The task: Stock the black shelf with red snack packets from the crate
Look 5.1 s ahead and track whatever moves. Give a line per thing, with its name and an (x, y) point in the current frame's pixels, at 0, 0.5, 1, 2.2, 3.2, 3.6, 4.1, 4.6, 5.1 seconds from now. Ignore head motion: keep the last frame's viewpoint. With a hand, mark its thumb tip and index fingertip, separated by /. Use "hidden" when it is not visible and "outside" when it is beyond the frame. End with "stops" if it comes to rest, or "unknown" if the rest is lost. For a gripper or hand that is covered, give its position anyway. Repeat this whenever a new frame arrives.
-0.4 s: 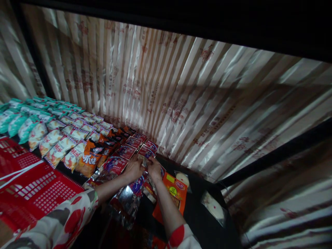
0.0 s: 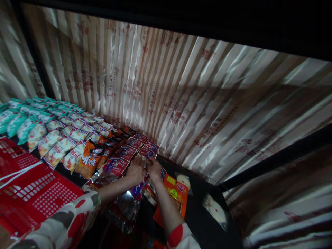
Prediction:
red and silver snack packet: (155, 182) (155, 182) (155, 182) (155, 182) (155, 182) (155, 179) (158, 178) (166, 179) (157, 176)
left hand: (144, 170)/(145, 162) (142, 169)/(145, 163) (143, 169)/(145, 162) (124, 230)/(132, 213) (125, 221)/(132, 203) (127, 218)/(133, 201) stops
right hand: (150, 162)/(148, 157) (149, 162)/(147, 158) (151, 163)/(148, 159) (140, 220)/(139, 209) (148, 206)/(152, 190) (150, 198)/(154, 185) (156, 192)/(158, 181) (171, 188)/(171, 178) (160, 182)/(160, 170)

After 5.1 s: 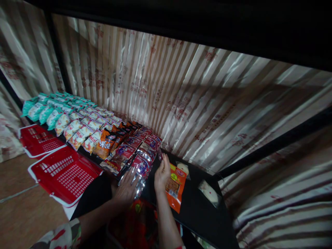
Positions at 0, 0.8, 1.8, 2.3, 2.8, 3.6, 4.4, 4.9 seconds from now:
red and silver snack packet: (161, 159) (139, 161) (136, 163) (137, 173) (136, 174) (135, 174) (135, 179) (133, 180)
red and silver snack packet: (136, 174) (131, 180) (128, 180) (129, 186) (129, 186) (129, 186) hidden hidden
left hand: (136, 188)/(140, 176) (135, 187)/(139, 174) (138, 174)/(142, 164) (150, 155)/(151, 149) stops
right hand: (163, 162)/(163, 154) (141, 165)/(139, 158) (139, 167)/(138, 160) (139, 168)/(139, 160) (139, 168)/(138, 160) (138, 169)/(143, 164) (137, 188)/(147, 179) (139, 186)/(146, 181)

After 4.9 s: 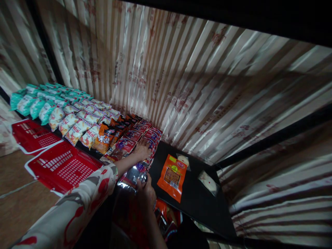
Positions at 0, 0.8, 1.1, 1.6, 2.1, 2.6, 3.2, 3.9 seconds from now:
left hand: (150, 149)/(150, 144) (141, 184)/(146, 176) (125, 195)/(130, 184) (124, 198)/(130, 185) (124, 199)/(130, 188) (123, 199)/(130, 193) (122, 200)/(129, 193) (140, 169)/(143, 162)
right hand: (141, 179)/(147, 174) (143, 186)/(148, 177) (139, 183)/(145, 178) (139, 184)/(142, 182) (137, 185)/(139, 184) (138, 184)/(137, 183) (136, 184)/(137, 186) (135, 186)/(136, 184)

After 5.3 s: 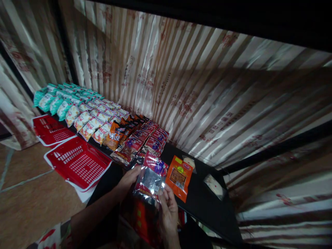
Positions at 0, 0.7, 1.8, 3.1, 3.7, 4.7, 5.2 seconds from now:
red and silver snack packet: (151, 178) (145, 199) (147, 170) (146, 165) (146, 159) stops
left hand: (141, 166)/(147, 167) (148, 191)/(149, 186) (139, 180)/(138, 175) unknown
right hand: (160, 192)/(162, 185) (155, 186)/(152, 182) (156, 159)/(162, 157) (155, 148)/(158, 144) (153, 148)/(157, 145) (156, 153)/(157, 150) (162, 154)/(162, 151)

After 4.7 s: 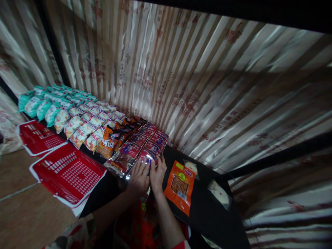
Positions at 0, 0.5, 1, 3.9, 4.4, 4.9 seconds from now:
red and silver snack packet: (143, 167) (143, 169) (143, 174) (182, 224) (189, 230) (172, 197)
red and silver snack packet: (152, 149) (152, 149) (152, 149) (163, 152) (180, 188) (184, 186)
left hand: (147, 176)/(149, 164) (147, 180)/(148, 167) (147, 185)/(148, 174) (168, 163)/(170, 155) (192, 203)/(188, 199) (165, 199)/(161, 204)
right hand: (154, 161)/(156, 156) (161, 161)/(161, 157) (155, 170)/(162, 167) (186, 236)/(190, 216) (194, 241)/(200, 220) (175, 202)/(175, 191)

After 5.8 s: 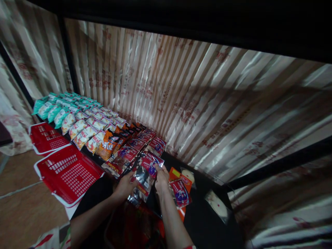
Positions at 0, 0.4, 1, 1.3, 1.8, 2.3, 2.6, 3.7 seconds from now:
red and silver snack packet: (146, 176) (144, 172) (145, 165) (145, 165) (147, 163) (147, 164) (148, 165) (147, 167)
left hand: (138, 180)/(139, 176) (136, 173)/(138, 164) (137, 171)/(140, 164) (137, 171)/(140, 165) (151, 159)/(154, 153) (151, 159)/(153, 152) (151, 159)/(153, 152) (150, 162)/(153, 154)

